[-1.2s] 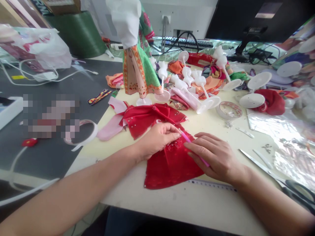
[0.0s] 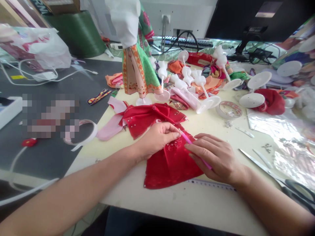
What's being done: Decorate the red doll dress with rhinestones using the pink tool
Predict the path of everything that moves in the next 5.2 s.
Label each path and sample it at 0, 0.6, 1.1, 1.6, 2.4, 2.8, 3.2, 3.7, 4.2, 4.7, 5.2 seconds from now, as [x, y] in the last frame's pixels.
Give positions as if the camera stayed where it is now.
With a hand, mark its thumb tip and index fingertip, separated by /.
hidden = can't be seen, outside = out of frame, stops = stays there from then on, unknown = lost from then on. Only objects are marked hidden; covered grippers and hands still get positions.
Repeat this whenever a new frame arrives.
pink rhinestone picker pen: [194, 147] [195, 148] [197, 147] [197, 147] [196, 147] [196, 148] [196, 148] [201, 148] [203, 149] [201, 152] [205, 152]
right hand: [194, 153]/[186, 149] [195, 154]/[187, 150] [195, 152]/[188, 147] [195, 152]/[188, 148] [195, 153]/[187, 149] [195, 153]/[187, 148] [195, 153]/[187, 149] [198, 152]/[191, 148] [200, 153]/[194, 150] [201, 155]/[191, 152] [206, 156]/[194, 154]

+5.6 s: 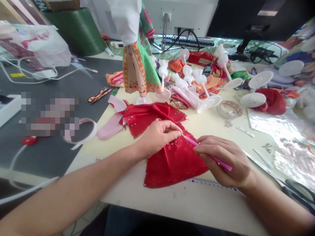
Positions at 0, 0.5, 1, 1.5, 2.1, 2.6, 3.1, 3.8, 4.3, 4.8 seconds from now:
pink rhinestone picker pen: [205, 151] [209, 154] [207, 153] [204, 154] [209, 154] [200, 157] [199, 157] [200, 160] [200, 161] [198, 163]
left hand: [182, 133]/[182, 134] [183, 136]/[182, 137] [183, 135]/[183, 135] [180, 138]/[182, 139] [177, 137]/[179, 139] [173, 139]/[173, 143] [174, 139]/[172, 143] [170, 141]/[171, 146] [162, 127]/[164, 132] [166, 133]/[165, 139]
right hand: [204, 153]/[196, 152] [208, 158]/[197, 155] [206, 156]/[197, 155] [205, 157]/[195, 156] [205, 155]/[198, 155] [198, 158]/[192, 161] [199, 159]/[190, 162] [202, 163]/[193, 162] [200, 166]/[192, 165] [200, 166]/[192, 168]

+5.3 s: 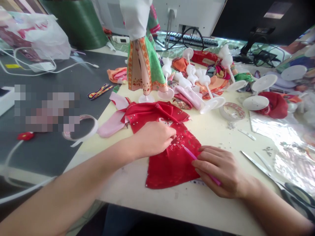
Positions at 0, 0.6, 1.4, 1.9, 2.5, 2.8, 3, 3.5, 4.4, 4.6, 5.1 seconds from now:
pink rhinestone picker pen: [200, 164] [200, 164] [197, 163] [197, 163] [197, 163] [197, 164] [198, 164] [197, 164] [198, 165] [198, 165] [209, 163]
left hand: [170, 138]/[169, 142] [171, 139]/[170, 143] [178, 144]/[176, 146] [179, 144]/[178, 147] [181, 145]/[179, 147] [181, 145]/[178, 147] [182, 145]/[178, 147] [182, 145]/[178, 147] [182, 145]/[179, 149] stops
right hand: [201, 168]/[194, 170] [200, 168]/[196, 172] [202, 170]/[196, 176] [202, 169]/[198, 177] [203, 170]/[199, 177] [202, 169]/[200, 177] [202, 169]/[200, 177] [202, 169]/[200, 177] [202, 169]/[201, 178] [202, 169]/[201, 177] [213, 169]/[201, 172]

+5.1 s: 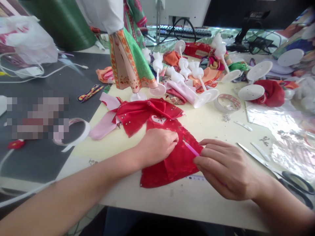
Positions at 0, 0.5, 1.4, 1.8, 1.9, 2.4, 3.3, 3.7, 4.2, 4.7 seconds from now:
pink rhinestone picker pen: [201, 158] [198, 157] [185, 149] [193, 145] [195, 145] [201, 144] [206, 142] [206, 143] [200, 151] [196, 154]
red doll dress with rhinestone flower: [168, 156] [168, 156] [166, 155] [168, 154] [168, 154] [174, 155] [177, 157] stops
left hand: [174, 141]/[173, 147] [172, 138]/[172, 144] [167, 133]/[165, 139] [164, 132]/[165, 135] [162, 130]/[164, 134] [154, 123]/[154, 127] [179, 128]/[174, 133] stops
right hand: [205, 164]/[193, 168] [200, 162]/[192, 165] [189, 156]/[178, 154] [195, 153]/[184, 150] [196, 152]/[185, 149] [199, 149]/[192, 148] [204, 149]/[197, 147] [204, 150]/[195, 148] [202, 159]/[186, 155] [199, 162]/[186, 156]

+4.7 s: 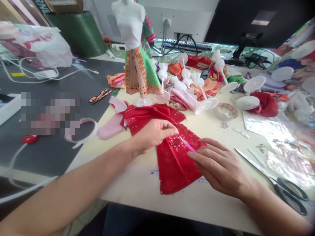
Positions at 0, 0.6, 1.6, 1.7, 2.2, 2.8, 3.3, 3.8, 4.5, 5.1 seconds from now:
pink rhinestone picker pen: [197, 155] [198, 159] [201, 160] [201, 161] [199, 165] [200, 159] stops
left hand: [180, 131]/[178, 134] [182, 136]/[181, 139] [180, 136]/[180, 139] [179, 136]/[178, 139] [176, 143]/[175, 148] [175, 143]/[174, 148] [177, 145]/[176, 149] [178, 147]/[179, 152] stops
right hand: [200, 162]/[188, 156] [198, 162]/[188, 156] [199, 164]/[191, 156] [199, 164]/[191, 157] [197, 167]/[189, 163] [196, 160]/[191, 159] [196, 157]/[191, 158] stops

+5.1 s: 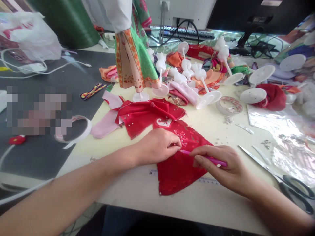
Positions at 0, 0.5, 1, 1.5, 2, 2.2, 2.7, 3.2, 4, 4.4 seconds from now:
pink rhinestone picker pen: [202, 157] [202, 157] [202, 161] [215, 157] [193, 151] [189, 154] [199, 152] [201, 150] [209, 140] [212, 139]
red doll dress with rhinestone flower: [180, 157] [180, 157] [180, 157] [180, 157] [180, 157] [178, 156] [179, 155] [179, 155] [184, 152] [185, 152]
left hand: [179, 147]/[181, 152] [179, 149]/[179, 152] [178, 151]/[174, 153] [176, 147]/[179, 150] [169, 134]/[169, 140] [168, 135]/[168, 141] [166, 136]/[167, 141] [165, 132]/[165, 137] [153, 125]/[151, 131] [160, 128]/[157, 134]
right hand: [197, 157]/[191, 158] [197, 158]/[191, 158] [200, 164]/[192, 162] [208, 159]/[203, 156] [196, 158]/[183, 156] [193, 161]/[182, 159] [201, 159]/[189, 157] [199, 158]/[191, 155] [205, 149]/[202, 146] [206, 148]/[201, 142]

